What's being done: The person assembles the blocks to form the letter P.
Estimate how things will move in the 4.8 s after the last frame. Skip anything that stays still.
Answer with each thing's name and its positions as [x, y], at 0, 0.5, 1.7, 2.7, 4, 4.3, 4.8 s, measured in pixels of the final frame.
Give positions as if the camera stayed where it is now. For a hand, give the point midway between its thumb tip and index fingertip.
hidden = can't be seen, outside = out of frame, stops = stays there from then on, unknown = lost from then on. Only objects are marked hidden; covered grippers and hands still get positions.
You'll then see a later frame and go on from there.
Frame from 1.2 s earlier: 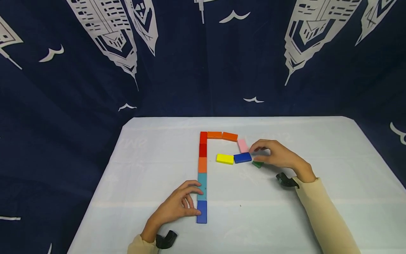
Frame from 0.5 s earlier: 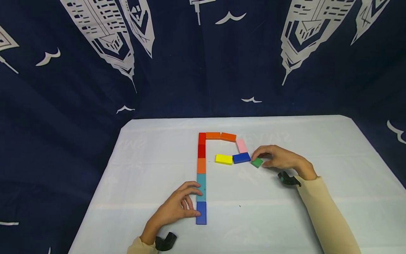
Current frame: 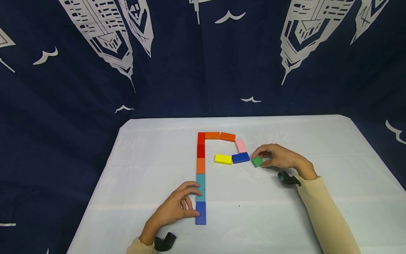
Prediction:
small green block: [257, 161] [250, 156] [217, 153] [210, 157] stops
right hand: [262, 162] [255, 157] [221, 155] [213, 158] [224, 156] [237, 157] [238, 159]

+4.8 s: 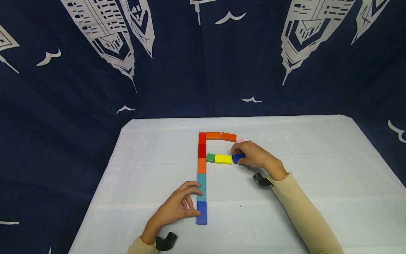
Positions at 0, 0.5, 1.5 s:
right hand: [239, 159] [248, 149] [248, 147]

